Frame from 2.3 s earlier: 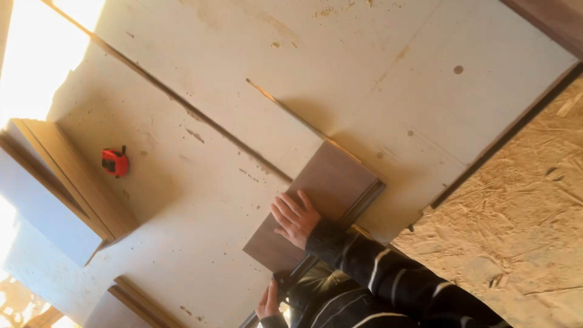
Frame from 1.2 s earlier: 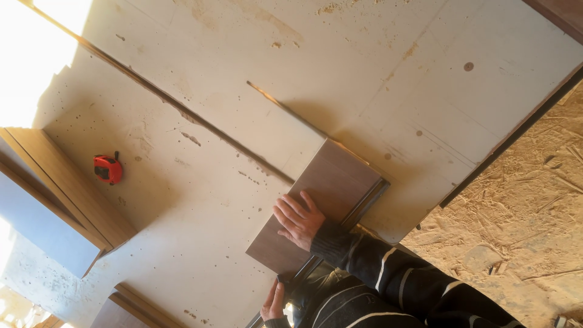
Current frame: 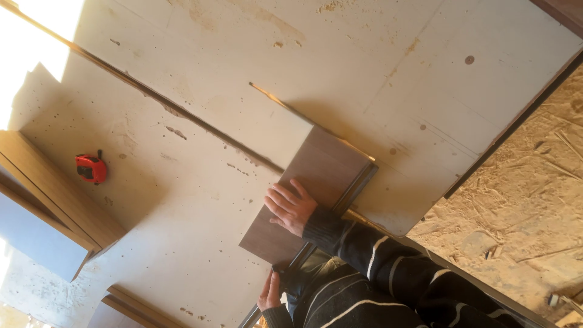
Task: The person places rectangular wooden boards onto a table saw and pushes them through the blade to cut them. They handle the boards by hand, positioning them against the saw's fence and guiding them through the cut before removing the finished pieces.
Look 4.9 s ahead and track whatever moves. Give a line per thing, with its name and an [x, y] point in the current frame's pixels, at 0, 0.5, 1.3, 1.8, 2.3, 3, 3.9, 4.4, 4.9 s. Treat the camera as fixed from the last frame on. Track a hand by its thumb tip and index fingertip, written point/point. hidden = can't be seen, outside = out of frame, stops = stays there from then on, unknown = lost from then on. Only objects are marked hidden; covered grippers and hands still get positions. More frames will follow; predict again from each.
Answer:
brown wooden board: [305, 196] [305, 197] [305, 196] [300, 201] [292, 201] [288, 229] [307, 202] [295, 207] [293, 214]
white sliding saw table with fence: [166, 219] [169, 220] [167, 215] [178, 220] [208, 214] [201, 244] [197, 246] [197, 246] [193, 256]
left hand: [274, 275]/[271, 271] [273, 273]/[272, 270] [270, 273]/[268, 268] [275, 272]/[283, 265] [288, 257]/[286, 249] [249, 291]/[257, 272] [274, 236]/[251, 222] [269, 233]/[247, 223] [268, 248]/[244, 242]
right hand: [272, 220]/[267, 197] [273, 220]/[268, 197] [270, 219]/[267, 197] [272, 225]/[265, 205] [268, 222]/[261, 204] [274, 243]/[273, 226] [325, 233]/[334, 241] [279, 223]/[267, 201] [273, 227]/[261, 202]

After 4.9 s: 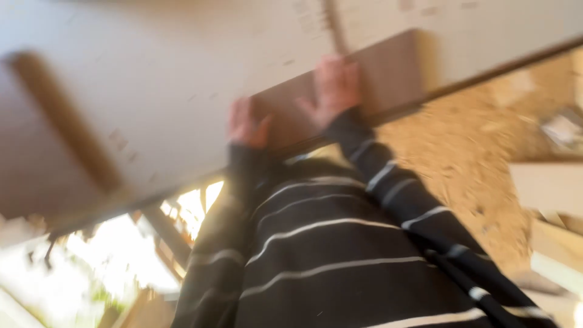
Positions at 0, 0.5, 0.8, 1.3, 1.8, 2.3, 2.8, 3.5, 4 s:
brown wooden board: [337, 94] [333, 86] [334, 84] [334, 86] [333, 85] [333, 83] stops
white sliding saw table with fence: [169, 77] [168, 56] [163, 61] [167, 73] [167, 74] [167, 71] [166, 69] stops
left hand: [273, 121]/[253, 97] [232, 139]/[214, 129] [232, 141]/[216, 130] [232, 142]/[216, 132] [232, 141]/[216, 132] [233, 140]/[217, 131] stops
right hand: [300, 98]/[321, 57] [297, 90]/[320, 54] [297, 90]/[319, 54] [298, 89]/[319, 54] [296, 88]/[318, 55] [298, 86]/[318, 54] [298, 83]/[318, 50] [297, 81]/[316, 49] [297, 78]/[318, 45]

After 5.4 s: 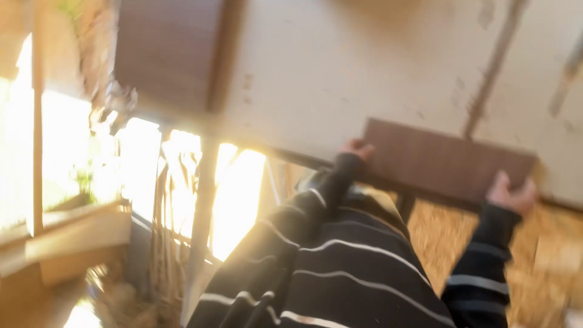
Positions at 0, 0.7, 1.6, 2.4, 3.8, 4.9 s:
brown wooden board: [448, 164] [349, 110] [162, 42] stops
brown wooden board: hidden hidden hidden outside [352, 130] [322, 121]
left hand: [372, 149]/[361, 142] [261, 107]/[267, 94] [229, 103]/[237, 108] [238, 102]/[246, 107] [281, 109]/[293, 99] [271, 128]/[268, 125]
right hand: [502, 178]/[528, 179] [427, 152]/[430, 144] [221, 74]/[226, 78] outside [409, 164]/[423, 154] [369, 160]/[384, 132]

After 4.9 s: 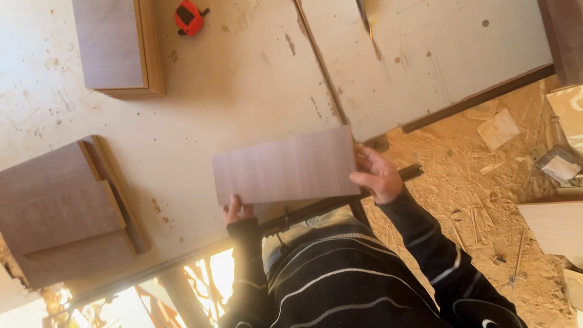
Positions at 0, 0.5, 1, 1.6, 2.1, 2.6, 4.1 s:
brown wooden board: [287, 167] [282, 118] [416, 122] [381, 139] [385, 139] [386, 136] [419, 93]
white sliding saw table with fence: [182, 128] [182, 128] [182, 128] [182, 128] [182, 128] [228, 120] [247, 111]
left hand: [241, 200]/[236, 198] [280, 149]/[282, 141] [361, 131]/[362, 112] [337, 146]/[344, 126] [322, 143]/[321, 131] [280, 170]/[276, 168] [350, 138]/[351, 124]
right hand: [355, 179]/[349, 146] [382, 176]/[379, 177] [487, 116]/[476, 97] [443, 138]/[446, 128] [358, 142]/[369, 115] [358, 137]/[368, 113] [443, 79]/[440, 66]

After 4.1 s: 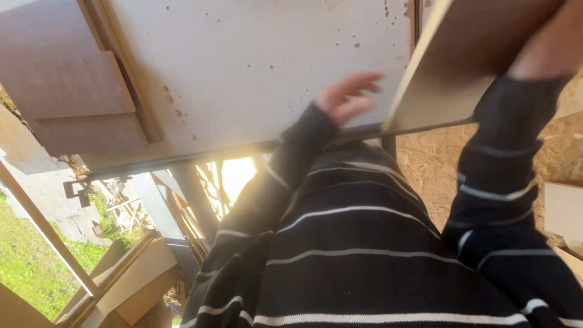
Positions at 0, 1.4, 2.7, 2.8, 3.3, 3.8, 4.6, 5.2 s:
brown wooden board: [474, 55] [387, 85] [387, 90] [391, 88] [397, 87] stops
white sliding saw table with fence: [241, 50] [218, 34] outside outside outside outside outside outside
left hand: [365, 104]/[372, 83] [300, 129]/[295, 120] [275, 147]/[272, 137] [275, 146]/[272, 138] [272, 147]/[271, 140] [273, 143]/[271, 137] [284, 144]/[281, 138] [280, 144]/[277, 139]
right hand: [518, 40]/[521, 14] [360, 88]/[385, 53] [360, 81]/[380, 54] [362, 80]/[383, 53] [368, 77]/[392, 51] [374, 73]/[396, 49] stops

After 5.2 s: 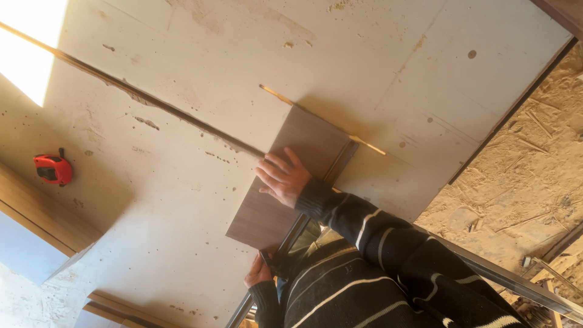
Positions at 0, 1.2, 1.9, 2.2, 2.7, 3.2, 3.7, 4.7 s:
brown wooden board: [289, 180] [277, 197] [279, 206] [261, 190] [292, 174] [301, 177] [293, 183] [284, 187]
white sliding saw table with fence: [146, 211] [157, 240] [176, 244] [183, 241] [183, 241] [183, 241] [181, 238] [179, 230]
left hand: [266, 254]/[263, 250] [269, 250]/[269, 244] [257, 260]/[254, 252] [253, 249]/[251, 238] [268, 226]/[254, 213] [257, 229]/[250, 223] [254, 240]/[250, 233] [243, 248]/[236, 246]
right hand: [262, 189]/[258, 168] [259, 197]/[255, 180] [261, 219]/[268, 189] [277, 196]/[281, 184] [312, 199]/[319, 197] [293, 189]/[275, 160] [279, 200]/[267, 169] [262, 200]/[258, 175]

